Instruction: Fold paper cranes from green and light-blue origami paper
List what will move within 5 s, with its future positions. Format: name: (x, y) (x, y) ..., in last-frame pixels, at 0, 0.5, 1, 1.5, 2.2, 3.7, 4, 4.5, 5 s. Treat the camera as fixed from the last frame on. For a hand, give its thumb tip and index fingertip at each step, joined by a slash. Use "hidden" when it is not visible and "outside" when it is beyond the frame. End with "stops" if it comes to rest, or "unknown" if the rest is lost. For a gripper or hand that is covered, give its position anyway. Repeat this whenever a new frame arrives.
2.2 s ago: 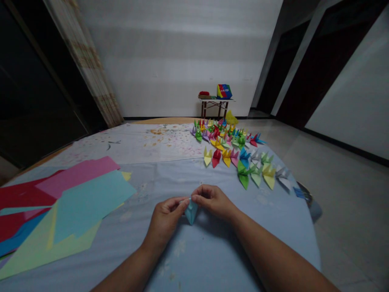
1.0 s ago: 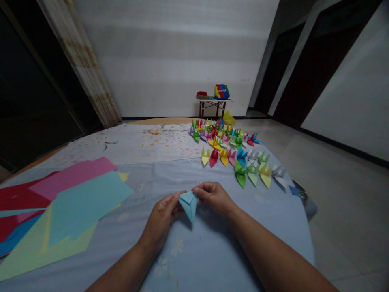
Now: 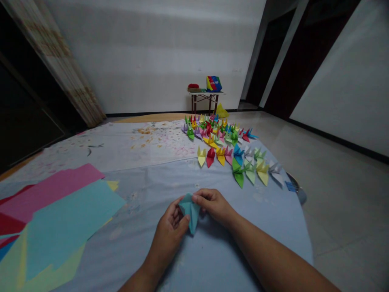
light-blue partly folded paper crane: (191, 212) (188, 213) (184, 212) (188, 212) (188, 208) (183, 206) (185, 205) (187, 201) (191, 207)
left hand: (191, 215)/(188, 197) (188, 209)/(186, 198) (186, 206)/(183, 199) (187, 205)/(185, 198) (179, 205)/(183, 200) (177, 199)/(178, 191) (174, 200)/(179, 191) (177, 202)/(182, 192) (186, 209)/(183, 199)
right hand: (193, 198)/(191, 205) (192, 197)/(191, 204) (188, 198)/(184, 203) (196, 203)/(187, 205) (190, 198)/(189, 196) (194, 208)/(190, 202) (195, 205)/(192, 202) (198, 201)/(199, 202) (198, 194)/(199, 198)

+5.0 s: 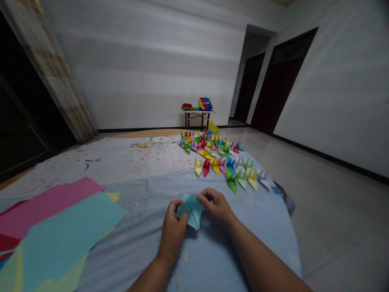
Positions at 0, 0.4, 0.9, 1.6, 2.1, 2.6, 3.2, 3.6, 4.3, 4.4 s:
light-blue partly folded paper crane: (192, 210) (188, 209) (197, 215) (194, 207) (197, 212) (197, 212) (192, 209) (187, 212) (186, 216) (187, 216)
left hand: (188, 211)/(185, 203) (186, 203)/(186, 200) (193, 207)/(195, 202) (191, 204)/(193, 203) (193, 207)/(194, 200) (193, 208)/(194, 199) (188, 204)/(192, 204) (186, 203)/(188, 206) stops
right hand: (198, 197)/(199, 202) (194, 208)/(195, 205) (197, 202)/(196, 200) (199, 200)/(199, 197) (203, 200)/(201, 200) (202, 200)/(202, 203) (198, 204)/(195, 201) (194, 204)/(189, 203) (191, 207)/(192, 206) (191, 207)/(192, 206)

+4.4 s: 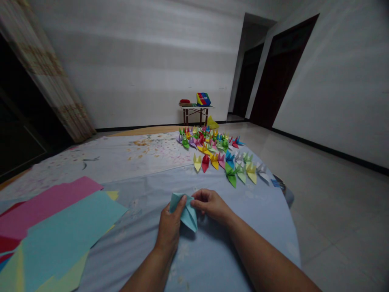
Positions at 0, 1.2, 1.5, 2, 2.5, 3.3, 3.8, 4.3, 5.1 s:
light-blue partly folded paper crane: (186, 212) (191, 222) (191, 214) (191, 204) (192, 209) (192, 205) (195, 202) (195, 205) (196, 208)
left hand: (187, 199)/(187, 203) (185, 197)/(187, 200) (182, 195)/(186, 195) (197, 202)/(188, 191) (199, 209)/(192, 193) (191, 200)/(192, 192) (190, 198)/(196, 197) (192, 200)/(195, 201) (197, 203)/(197, 201)
right hand: (190, 203)/(192, 201) (194, 211)/(195, 210) (193, 203)/(197, 205) (196, 193)/(198, 196) (195, 196)/(197, 198) (194, 199)/(195, 199) (197, 196)/(197, 197) (196, 197)/(197, 197) (195, 200)/(197, 200)

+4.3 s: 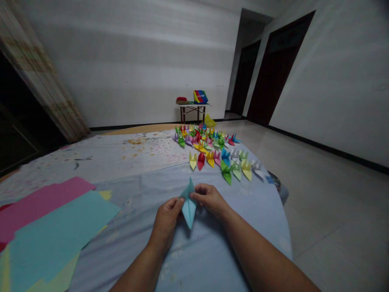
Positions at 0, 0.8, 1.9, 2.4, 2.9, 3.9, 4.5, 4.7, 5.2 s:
light-blue partly folded paper crane: (189, 204) (190, 207) (193, 211) (191, 210) (192, 210) (193, 212) (189, 206) (190, 206) (194, 205)
left hand: (185, 199)/(189, 199) (191, 202)/(192, 199) (197, 208)/(194, 206) (194, 206)/(192, 204) (196, 207)/(193, 205) (197, 209)/(193, 207) (191, 202)/(190, 201) (193, 204)/(189, 201) (195, 219)/(195, 203)
right hand: (190, 195)/(192, 195) (188, 198)/(191, 198) (198, 184)/(196, 184) (191, 194)/(191, 187) (193, 191)/(193, 196) (206, 176)/(202, 178) (188, 194)/(192, 199) (188, 195)/(190, 199) (193, 199)/(196, 201)

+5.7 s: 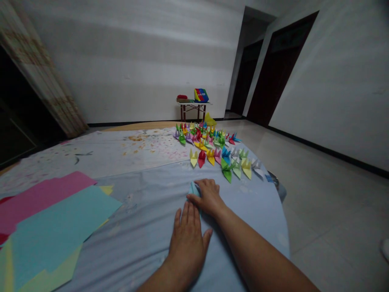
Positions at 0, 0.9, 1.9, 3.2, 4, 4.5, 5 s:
light-blue partly folded paper crane: (194, 198) (194, 201) (195, 204) stops
left hand: (210, 228)/(198, 208) (211, 229)/(200, 208) (212, 235)/(206, 209) (191, 208)/(197, 196) (191, 213)/(197, 200) (196, 233)/(194, 214) unknown
right hand: (189, 196)/(194, 183) (190, 183)/(200, 175) (193, 195)/(201, 178) (198, 198)/(196, 191) (202, 213)/(195, 203) (195, 199)/(190, 189) (188, 199)/(191, 185)

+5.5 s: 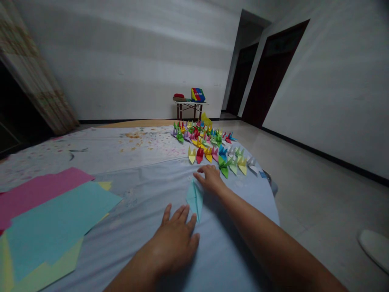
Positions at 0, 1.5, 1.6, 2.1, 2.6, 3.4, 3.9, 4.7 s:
light-blue partly folded paper crane: (195, 198) (181, 184) (181, 186) (181, 188) (178, 190) (181, 187) (184, 188) (185, 191)
left hand: (198, 233)/(198, 218) (188, 195)/(185, 180) (186, 193)/(186, 181) (183, 191)/(183, 181) (185, 191)/(180, 185) (177, 189)/(173, 177) (179, 189)/(181, 180) (183, 188)/(184, 186)
right hand: (194, 176)/(197, 174) (189, 190)/(185, 185) (193, 185)/(189, 182) (186, 196)/(188, 184) (190, 195)/(185, 185) (192, 199)/(187, 191) (193, 193)/(190, 191) (192, 195)/(191, 193)

